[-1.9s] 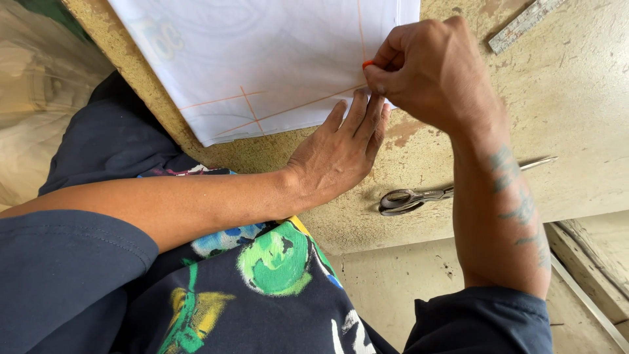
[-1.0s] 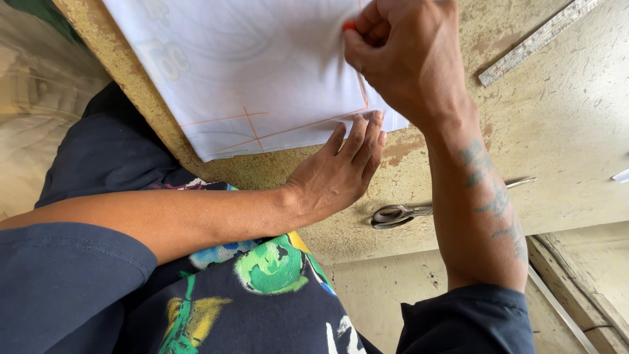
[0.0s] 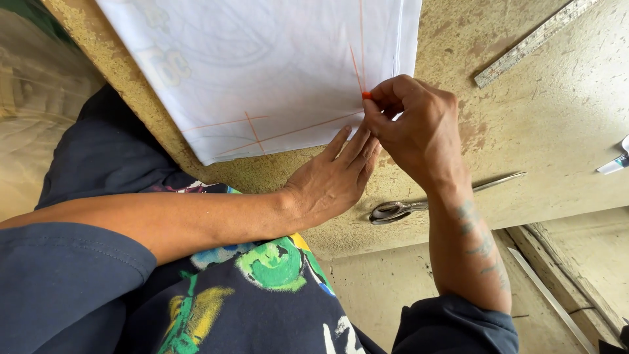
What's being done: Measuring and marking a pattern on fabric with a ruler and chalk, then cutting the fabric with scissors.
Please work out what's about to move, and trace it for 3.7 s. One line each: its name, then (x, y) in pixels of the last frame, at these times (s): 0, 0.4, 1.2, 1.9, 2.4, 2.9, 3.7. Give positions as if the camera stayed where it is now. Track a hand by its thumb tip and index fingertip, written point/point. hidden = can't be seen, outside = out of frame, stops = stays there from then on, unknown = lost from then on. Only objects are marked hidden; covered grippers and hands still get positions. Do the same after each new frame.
orange tailor's chalk: (367, 96) (352, 12) outside outside outside (368, 82) outside
left hand: (355, 174)/(380, 145) (363, 171)/(384, 143) (356, 136)/(377, 102) (353, 133)/(376, 98) (343, 153)/(365, 120) (347, 164)/(364, 142) (356, 157)/(376, 133)
right hand: (367, 101)/(373, 101) (352, 16)/(356, 17) outside outside outside (368, 87)/(374, 77) outside

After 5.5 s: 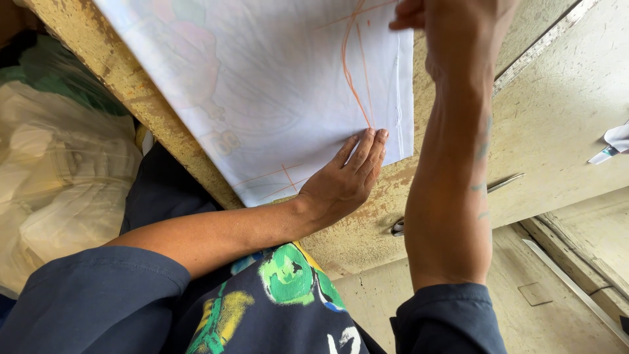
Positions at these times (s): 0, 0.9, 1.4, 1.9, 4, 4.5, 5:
orange tailor's chalk: hidden hidden (433, 167) (412, 191) hidden hidden hidden
large metal scissors: (494, 186) (494, 186) (494, 186) (462, 232) (218, 239) (216, 233) (221, 231)
left hand: (369, 169)/(386, 142) (365, 171)/(382, 147) (332, 196)/(345, 176) (336, 202)/(363, 176) unknown
right hand: outside outside (435, 158)/(436, 163) (430, 209)/(438, 214) (138, 239)/(194, 219) (127, 229)/(188, 218) (136, 207)/(203, 213)

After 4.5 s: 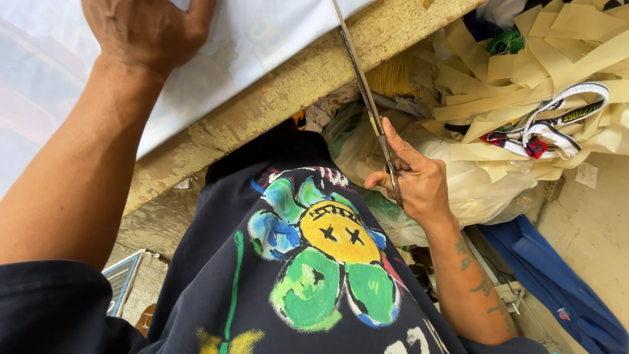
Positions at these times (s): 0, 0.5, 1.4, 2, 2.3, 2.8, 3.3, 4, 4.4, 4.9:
large metal scissors: (374, 120) (361, 120) (301, 95) (271, 48) (261, 29) (353, 69) (362, 146) (394, 25) outside outside
small folded white fabric scrap: hidden hidden (355, 2) (355, 2) (355, 2) outside outside stops
right hand: (365, 184)/(385, 128) (344, 174)/(370, 118) (261, 142)/(313, 106) (215, 99)/(286, 75) (212, 81)/(282, 55) (311, 114)/(367, 99) (338, 201)/(377, 154) (410, 108)/(412, 38) (400, 87)/(400, 15) (395, 89)/(408, 11)

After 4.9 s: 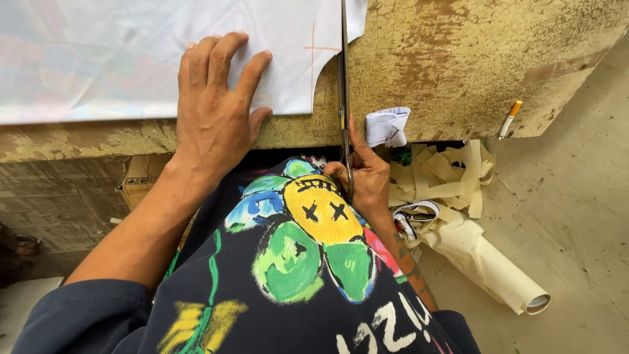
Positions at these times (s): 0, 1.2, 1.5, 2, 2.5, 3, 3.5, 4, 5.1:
large metal scissors: (344, 116) (350, 31) (350, 0) outside outside outside outside outside outside
narrow white fabric strip: (356, 20) (356, 20) (356, 20) (356, 20) (277, 141) hidden hidden hidden hidden
left hand: (267, 113)/(262, 54) (263, 107)/(267, 49) (264, 113)/(265, 52) (309, 41)/(328, 13) (250, 168)/(252, 161) (302, 65)/(296, 57) (327, 23)/outside (320, 19)/outside (316, 21)/outside
right hand: (324, 164)/(352, 121) (320, 93)/(356, 37) (319, 65)/(355, 2) (474, 17)/outside outside outside outside outside outside

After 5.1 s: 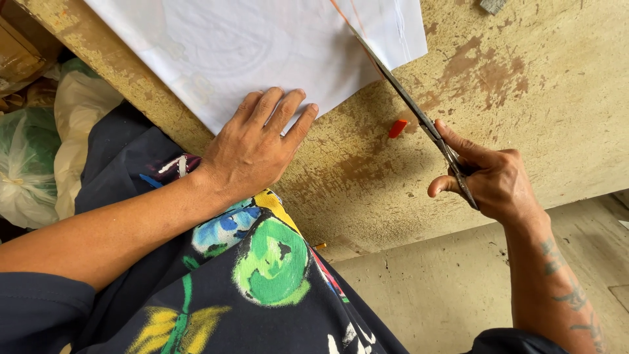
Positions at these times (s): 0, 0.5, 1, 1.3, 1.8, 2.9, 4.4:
large metal scissors: (430, 129) (422, 113) (416, 102) (416, 101) (404, 95) (385, 92) (327, 102)
left hand: (290, 124)/(311, 106) (288, 122)/(310, 104) (289, 124)/(310, 103) (288, 120)/(310, 102) (289, 124)/(311, 100) (289, 157)/(296, 109) (246, 76)/(257, 27)
right hand: (431, 184)/(441, 128) (424, 179)/(435, 113) (416, 174)/(429, 102) (420, 169)/(431, 104) (401, 168)/(415, 98) (376, 165)/(400, 93) (299, 171)/(338, 107)

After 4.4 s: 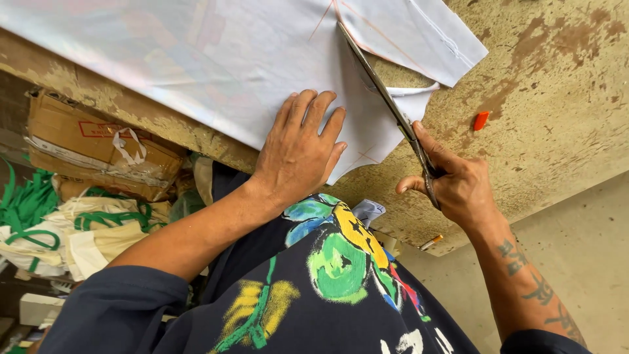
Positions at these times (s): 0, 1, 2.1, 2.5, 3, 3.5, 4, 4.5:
large metal scissors: (405, 128) (364, 131) (334, 118) (327, 115) (316, 106) (309, 90) (328, 80) (408, 228)
left hand: (341, 143)/(340, 111) (289, 21)/outside (291, 26)/outside (293, 21)/outside (292, 14)/outside (287, 15)/outside (290, 21)/outside unknown
right hand: (401, 191)/(416, 128) (342, 189)/(376, 138) (295, 171)/(346, 125) (285, 171)/(336, 126) (279, 157)/(327, 112) (262, 141)/(320, 98) (271, 146)/(339, 94) (353, 240)/(401, 237)

